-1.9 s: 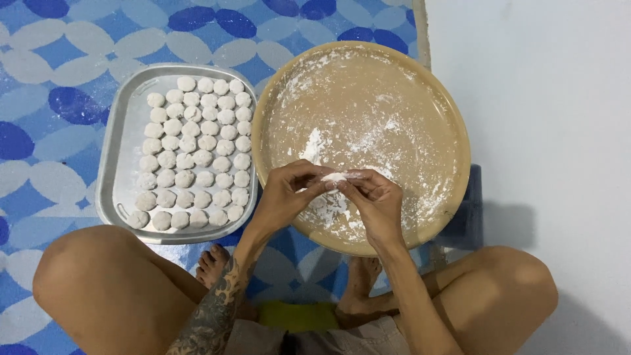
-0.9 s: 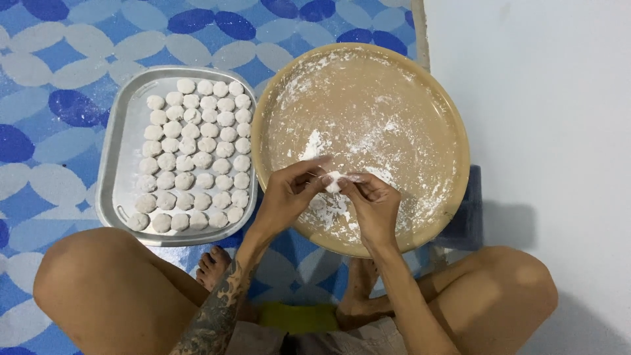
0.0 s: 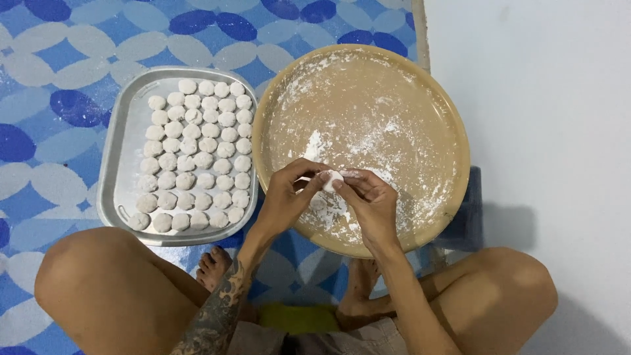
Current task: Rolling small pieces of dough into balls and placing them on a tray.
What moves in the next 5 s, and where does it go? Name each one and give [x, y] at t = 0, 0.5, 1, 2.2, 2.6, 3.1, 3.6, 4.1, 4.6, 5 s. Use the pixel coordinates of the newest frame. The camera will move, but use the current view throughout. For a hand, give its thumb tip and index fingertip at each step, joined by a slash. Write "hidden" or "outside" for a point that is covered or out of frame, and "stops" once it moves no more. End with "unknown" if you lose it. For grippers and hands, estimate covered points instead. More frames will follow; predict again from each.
small floured white dough piece: [332, 180] [333, 177] [333, 177] [336, 178] [335, 180] [334, 178] [328, 180] [292, 152] [173, 94] [157, 88]
left hand: [328, 174]/[331, 168] [331, 179]/[328, 168] [332, 184]/[329, 172] [333, 181]/[330, 169] [333, 183]/[333, 169] [336, 187]/[331, 165] [328, 181]/[328, 165] [290, 155]/[287, 143] [167, 94]/[166, 86] [151, 86]/[148, 81]
right hand: [332, 183]/[341, 173] [334, 185]/[346, 173] [334, 179]/[334, 174] [334, 180]/[340, 173] [337, 178]/[339, 173] [337, 176]/[338, 171] [331, 177]/[336, 171] [297, 149]/[302, 143] [183, 99]/[187, 89] [174, 95]/[167, 80]

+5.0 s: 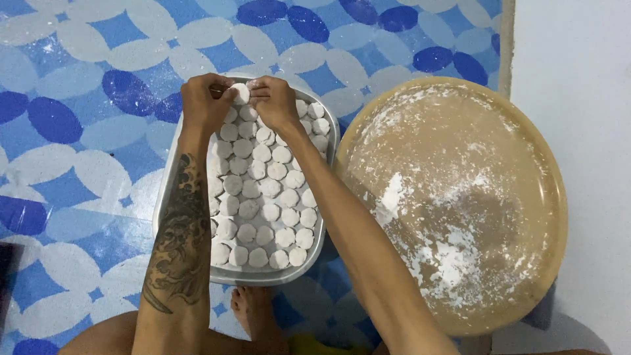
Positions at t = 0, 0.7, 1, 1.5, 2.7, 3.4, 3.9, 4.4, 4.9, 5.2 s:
small floured white dough piece: [240, 94] [257, 99] stops
small floured white dough piece: hidden hidden hidden [390, 238] [420, 261] [436, 261] [434, 260] [432, 263] [438, 259] [438, 261]
left hand: [233, 89]/[231, 83] [249, 73]/[248, 66] [320, 111]/[327, 101] [379, 249]/[389, 237] [426, 275]/[433, 258] [435, 265]/[435, 251] [433, 260]/[428, 236] [437, 273]/[431, 264] [428, 267]/[434, 243] [445, 281]/[456, 261]
right hand: [251, 100]/[248, 82] [289, 108]/[286, 97] [356, 168]/[359, 157] [393, 259]/[387, 245] [425, 259]/[423, 249] [430, 270]/[433, 254] [432, 268]/[432, 254] [434, 272]/[438, 258] [442, 263]/[444, 250] [438, 264]/[439, 249]

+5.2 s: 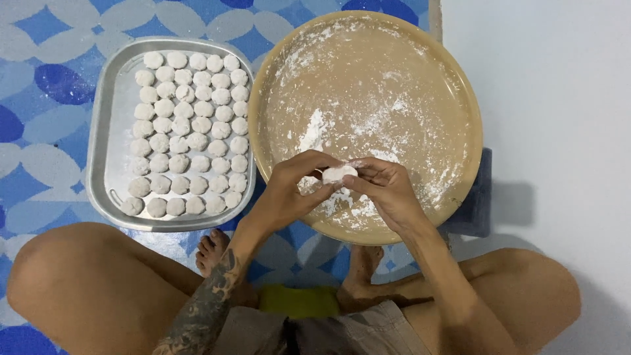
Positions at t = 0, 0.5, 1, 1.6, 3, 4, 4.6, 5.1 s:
small floured white dough piece: [339, 175] [342, 182] [374, 159] [351, 164] [323, 155] [333, 161] [329, 160] [338, 156]
left hand: [340, 186]/[344, 165] [339, 192]/[334, 176] [325, 185]/[324, 172] [325, 197]/[326, 186] [294, 146]/[293, 124] [284, 143]/[281, 119] [320, 172]/[329, 153] [330, 166]/[332, 140]
right hand: [347, 181]/[348, 168] [343, 183]/[346, 175] [378, 158]/[381, 152] [347, 169]/[347, 165] [320, 162]/[326, 152] [329, 168]/[327, 162] [328, 163]/[338, 153] [340, 159]/[346, 154]

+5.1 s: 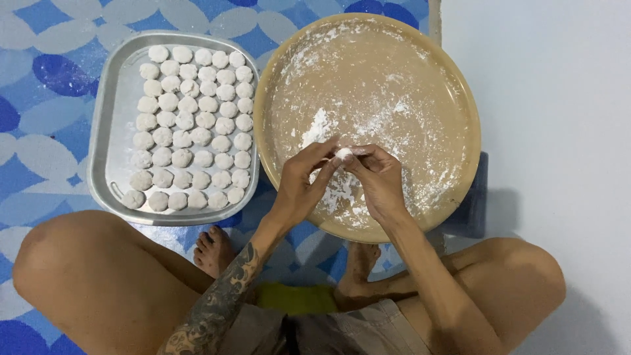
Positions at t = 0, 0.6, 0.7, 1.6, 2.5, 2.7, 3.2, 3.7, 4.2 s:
left hand: [336, 162]/[339, 137] [343, 164]/[346, 146] [336, 159]/[343, 144] [334, 153]/[342, 140] [333, 154]/[333, 138] [338, 155]/[337, 128] [342, 155]/[338, 134] [347, 155]/[346, 142] [342, 152]/[342, 143]

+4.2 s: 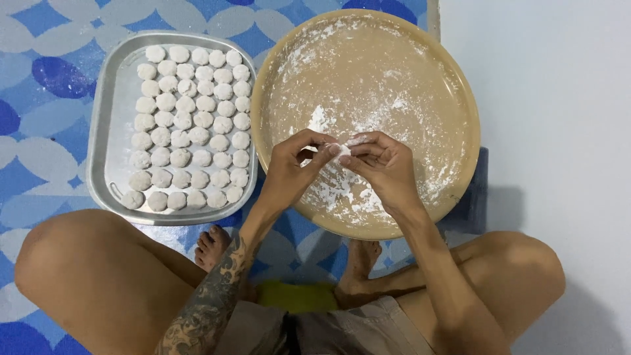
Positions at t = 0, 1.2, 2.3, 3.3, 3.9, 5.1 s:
right hand: [339, 159]/[352, 143] [334, 154]/[341, 141] [339, 157]/[350, 138] [340, 152]/[349, 139] [338, 149]/[346, 140] [330, 164]/[335, 141]

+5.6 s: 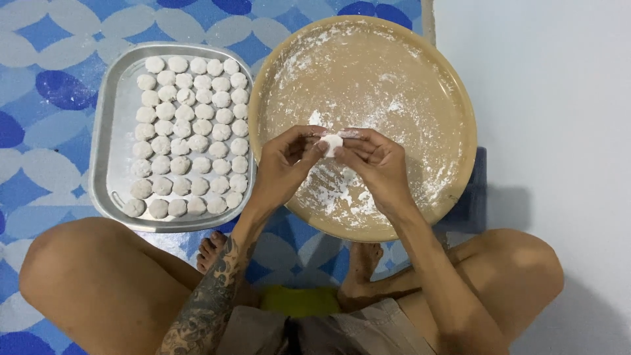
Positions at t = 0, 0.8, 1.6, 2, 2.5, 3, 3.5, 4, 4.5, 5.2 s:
small floured white dough piece: [331, 144] [330, 146] [326, 150] [310, 149] [214, 104] [125, 63] stops
left hand: [326, 145]/[327, 135] [330, 151]/[323, 136] [331, 160]/[326, 141] [313, 149]/[312, 137] [219, 106]/[216, 99] [127, 67]/[122, 60] [107, 64]/[107, 76] [145, 61]/[144, 52] [296, 148]/[301, 135] [292, 173]/[297, 149]
right hand: [335, 153]/[342, 134] [335, 150]/[338, 142] [331, 145]/[335, 139] [315, 140]/[322, 137] [226, 99]/[235, 94] [146, 69]/[149, 61] [153, 59]/[149, 52] [240, 80]/[237, 69] [337, 178]/[337, 158] [347, 170]/[342, 162]

